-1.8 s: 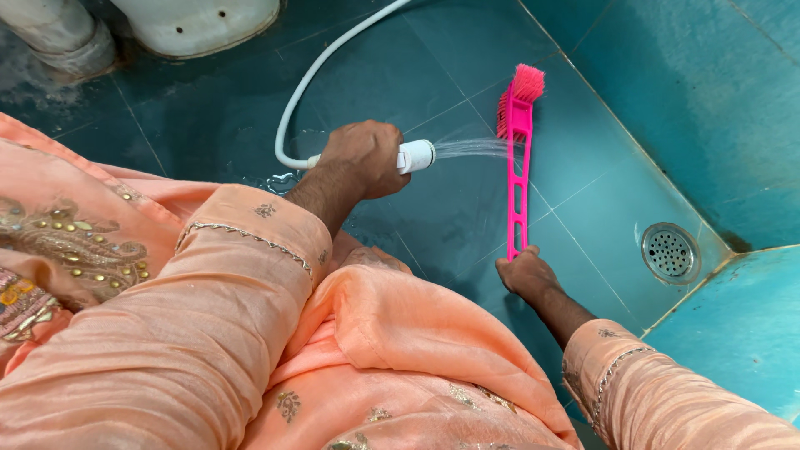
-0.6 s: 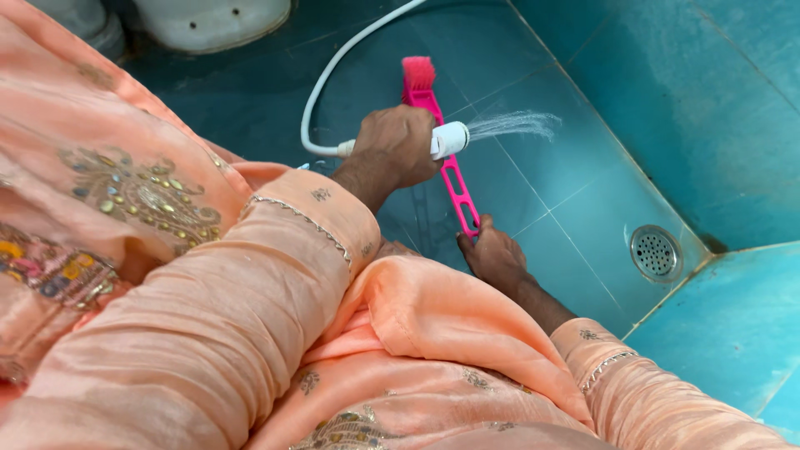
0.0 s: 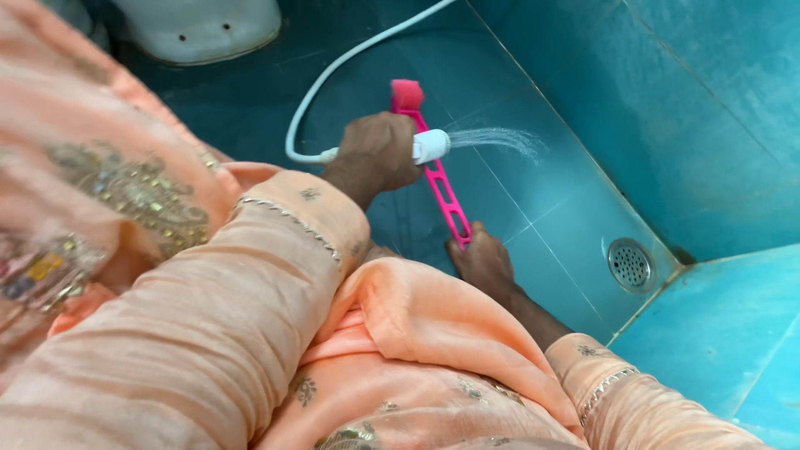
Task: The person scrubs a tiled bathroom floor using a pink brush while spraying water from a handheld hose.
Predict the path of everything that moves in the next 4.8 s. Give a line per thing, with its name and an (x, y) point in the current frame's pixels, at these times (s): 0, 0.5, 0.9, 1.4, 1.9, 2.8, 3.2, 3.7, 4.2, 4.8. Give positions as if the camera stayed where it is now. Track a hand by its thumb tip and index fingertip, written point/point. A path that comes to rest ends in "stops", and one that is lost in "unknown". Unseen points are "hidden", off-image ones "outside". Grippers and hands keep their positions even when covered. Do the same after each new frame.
pink scrub brush: (434, 169) (452, 182) (575, 211) (395, 187) (590, 224) (482, 201) (560, 199) (419, 161) (567, 211) (360, 194)
white handheld sprayer with hose: (418, 148) (419, 141) (419, 143) (420, 140) (421, 158) (398, 173) (416, 163) (380, 146) (402, 180) (400, 162)
left hand: (415, 166)/(407, 147) (416, 157)/(409, 141) (418, 159)/(412, 144) (418, 157)/(412, 141) (414, 174)/(411, 158) (387, 179)/(388, 164) (403, 173)/(405, 155) (363, 152)/(366, 138) (385, 188)/(384, 176) (383, 172)/(381, 157)
right hand: (452, 243)/(466, 243) (491, 258)/(512, 259) (536, 259)/(539, 277) (444, 259)/(463, 257) (554, 264)/(553, 282) (514, 273)/(533, 274) (537, 252)/(543, 273) (445, 234)/(468, 237) (545, 271)/(552, 292) (427, 256)/(446, 248)

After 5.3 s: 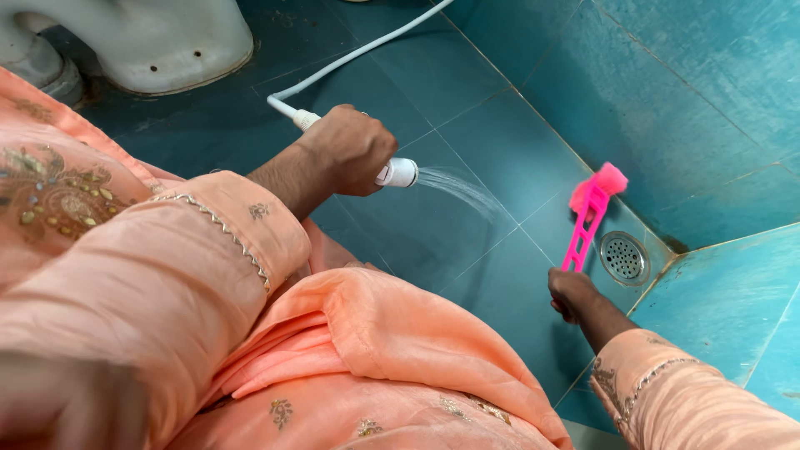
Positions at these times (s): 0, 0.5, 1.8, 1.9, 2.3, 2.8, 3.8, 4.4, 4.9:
pink scrub brush: (586, 225) (429, 198) (475, 209) (478, 208) (505, 214) (396, 215) (481, 219) (619, 253) (552, 185)
white handheld sprayer with hose: (385, 169) (376, 164) (356, 173) (358, 173) (358, 172) (365, 168) (385, 171) (383, 175) (385, 179)
left hand: (368, 179)/(364, 166) (358, 176)/(355, 163) (341, 181)/(338, 171) (341, 181)/(339, 172) (343, 180)/(340, 172) (351, 180)/(349, 167) (377, 187)/(374, 171) (377, 193)/(378, 173) (378, 197)/(378, 177)
right hand: (550, 273)/(553, 290) (457, 279)/(476, 258) (463, 281)/(489, 270) (463, 281)/(489, 269) (503, 284)/(526, 285) (437, 285)/(452, 275) (487, 287)/(508, 293) (585, 280)/(601, 304) (554, 232)/(579, 242)

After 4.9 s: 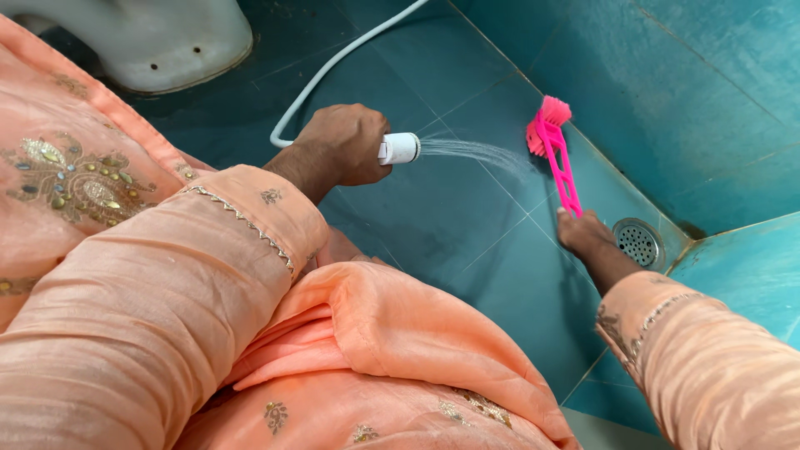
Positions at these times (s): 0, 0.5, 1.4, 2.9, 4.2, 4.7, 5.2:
pink scrub brush: (560, 162) (610, 228) (510, 181) (466, 187) (434, 197) (514, 209) (449, 194)
white handheld sprayer with hose: (385, 149) (385, 150) (320, 95) (351, 112) (388, 131) (385, 139) (397, 149)
left hand: (378, 166)/(378, 147) (379, 167)/(377, 148) (324, 118)/(307, 96) (347, 136)/(336, 114) (380, 148)/(377, 129) (379, 156)/(374, 139) (388, 161)/(384, 145)
right hand: (562, 210)/(588, 221) (569, 279)/(588, 276) (520, 242)/(545, 245) (468, 260)/(491, 261) (447, 269)/(465, 270) (514, 265)/(537, 275) (456, 251)/(480, 252)

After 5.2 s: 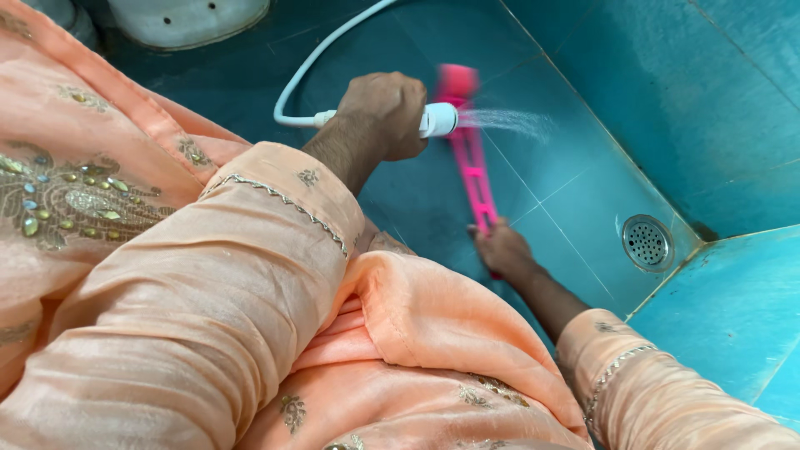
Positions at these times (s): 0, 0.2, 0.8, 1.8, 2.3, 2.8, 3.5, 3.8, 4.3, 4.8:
pink scrub brush: (471, 165) (400, 174) (600, 184) (620, 186) (386, 180) (599, 170) (386, 165) (550, 167) (495, 156) (486, 161)
left hand: (412, 134)/(408, 115) (407, 139)/(405, 118) (400, 144)/(399, 123) (406, 137)/(404, 112) (408, 139)/(405, 110) (402, 142)/(401, 120) (408, 142)/(408, 116) (405, 146)/(405, 121) (410, 140)/(409, 115) (411, 141)/(409, 113)
right hand: (475, 228)/(499, 229) (450, 228)/(473, 227) (580, 233)/(596, 247) (595, 232)/(611, 248) (449, 259)/(465, 249) (577, 218)/(590, 241) (438, 236)/(454, 225) (545, 233)/(570, 238) (484, 229)/(502, 231) (518, 237)/(541, 233)

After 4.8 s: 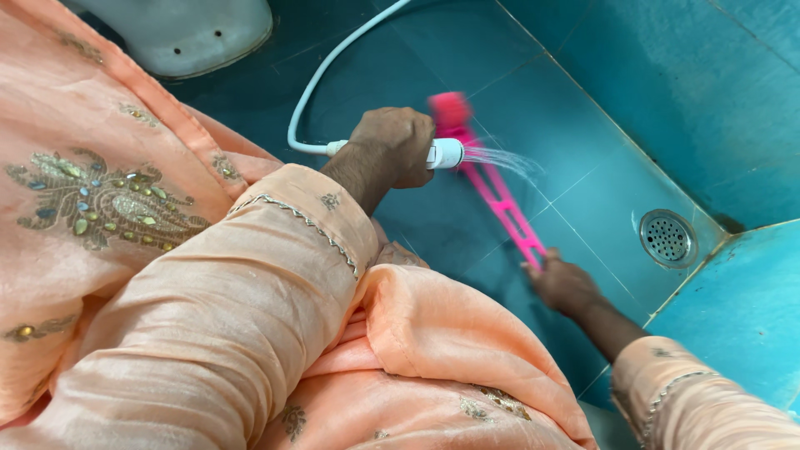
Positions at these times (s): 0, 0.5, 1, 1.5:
pink scrub brush: (491, 190) (582, 216) (428, 192) (603, 222)
right hand: (527, 263)/(550, 260) (557, 276)/(585, 283) (459, 256)/(482, 258) (570, 270)/(603, 285)

